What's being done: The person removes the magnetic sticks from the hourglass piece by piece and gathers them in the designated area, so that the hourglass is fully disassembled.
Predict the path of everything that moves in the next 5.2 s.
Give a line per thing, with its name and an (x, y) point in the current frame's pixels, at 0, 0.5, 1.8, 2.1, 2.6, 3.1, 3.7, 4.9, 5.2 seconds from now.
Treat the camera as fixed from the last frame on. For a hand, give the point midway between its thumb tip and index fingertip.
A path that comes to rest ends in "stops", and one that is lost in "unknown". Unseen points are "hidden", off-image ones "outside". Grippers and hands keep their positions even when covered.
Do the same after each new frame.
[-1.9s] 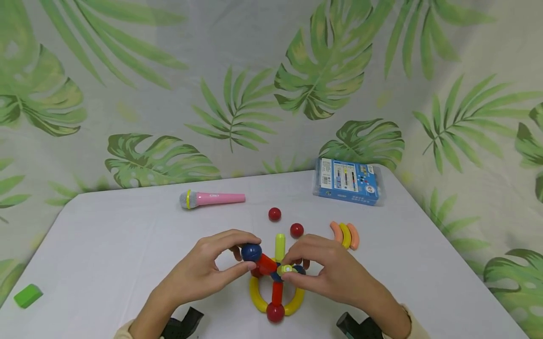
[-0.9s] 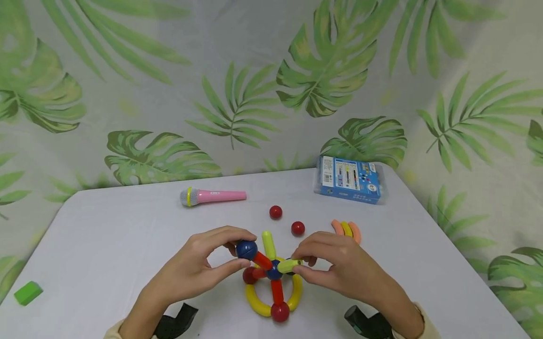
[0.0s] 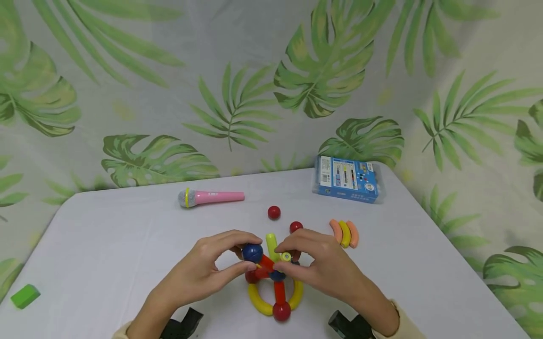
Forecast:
light green magnetic stick: (285, 259) (278, 262) (291, 241) (292, 230) (370, 250) (336, 276) stops
dark blue magnetic ball: (252, 252) (257, 255) (253, 257) (249, 257) (250, 256) (249, 253) (248, 252) (262, 252) (276, 248)
left hand: (262, 255) (265, 257) (263, 260) (260, 261) (259, 259) (259, 256) (258, 255) (262, 252) (280, 262)
right hand: (280, 260) (270, 263) (296, 236) (300, 225) (373, 237) (336, 265) (335, 260) (267, 254) (278, 251)

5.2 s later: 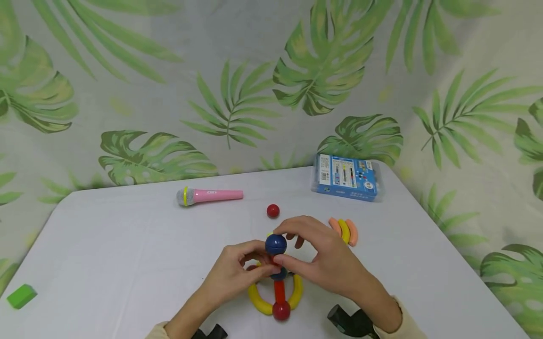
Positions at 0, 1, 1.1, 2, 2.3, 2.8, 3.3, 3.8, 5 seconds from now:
dark blue magnetic ball: (276, 245) (324, 217) (325, 218) (310, 223) (305, 219) (299, 223) (304, 230) (332, 244) (332, 244)
red magnetic stick: (277, 259) (281, 260) (281, 260) (281, 260) (282, 260) (282, 260) (282, 260) (281, 258) (314, 241)
left hand: (280, 259) (286, 264) (286, 264) (286, 264) (286, 264) (286, 264) (286, 265) (285, 265) (288, 271)
right hand: (278, 247) (327, 221) (327, 218) (315, 223) (311, 220) (310, 219) (305, 228) (282, 258) (313, 241)

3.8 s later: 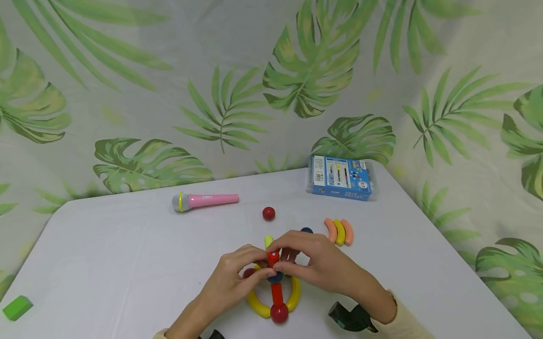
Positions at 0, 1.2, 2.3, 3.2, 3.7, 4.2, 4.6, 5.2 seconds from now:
red magnetic stick: (273, 259) (305, 240) (340, 276) (339, 278) stops
light green magnetic stick: (268, 242) (271, 250) (271, 248) (271, 248) (271, 248) (272, 249) (283, 250) (293, 264)
right hand: (276, 259) (306, 241) (338, 264) (336, 264) (307, 254) (278, 243) (287, 244) (300, 264)

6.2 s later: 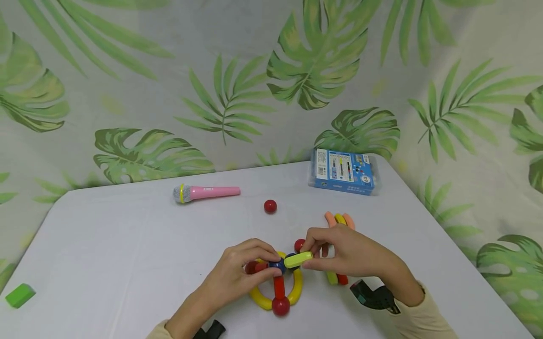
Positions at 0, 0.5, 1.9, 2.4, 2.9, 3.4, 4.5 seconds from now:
light green magnetic stick: (298, 259) (298, 259) (306, 255) (344, 240) (357, 267) (346, 272) (344, 276)
yellow curved magnetic stick: (297, 286) (297, 287) (299, 286) (309, 290) (310, 291) (309, 292) (291, 280)
dark blue magnetic ball: (277, 266) (277, 266) (276, 266) (271, 279) (272, 280) (270, 281) (267, 263)
left hand: (284, 267) (284, 266) (280, 272) (274, 267) (278, 281) (280, 282) (276, 264)
right hand: (308, 261) (308, 261) (318, 256) (349, 241) (357, 261) (347, 263) (324, 242)

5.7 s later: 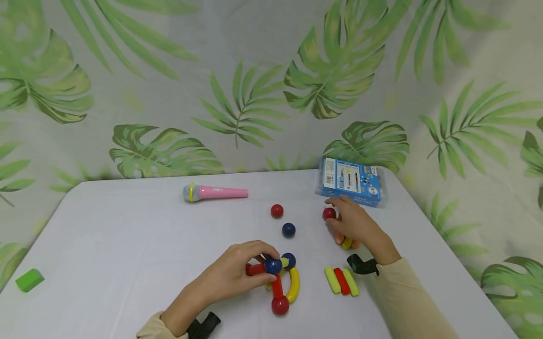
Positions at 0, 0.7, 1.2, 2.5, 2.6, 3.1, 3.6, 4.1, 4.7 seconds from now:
red magnetic ball: (329, 215) (327, 214) (244, 236) stops
yellow curved magnetic stick: (294, 284) (293, 285) (294, 286) (296, 292) (295, 281) (291, 298) (287, 318) (343, 234) (372, 236)
right hand: (328, 213) (327, 216) (309, 220) (301, 287) (289, 314) outside (288, 317) (343, 233) (373, 230)

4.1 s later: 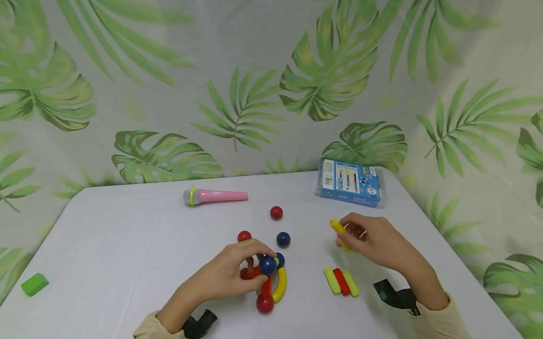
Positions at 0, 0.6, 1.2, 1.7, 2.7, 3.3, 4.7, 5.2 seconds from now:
magnetic stick hourglass structure: (266, 278) (269, 278) (268, 278) (272, 282) (270, 280) (274, 281) stops
yellow curved magnetic stick: (341, 234) (372, 236) stops
dark blue magnetic ball: (267, 265) (270, 265) (269, 263) (272, 264) (274, 262) (289, 242) hidden (305, 230)
left hand: (275, 267) (277, 266) (276, 265) (279, 269) (278, 274) (275, 279) (277, 283) (277, 283)
right hand: (341, 233) (373, 230) (315, 230) (273, 267) (276, 259) (290, 240) (303, 237) (309, 234)

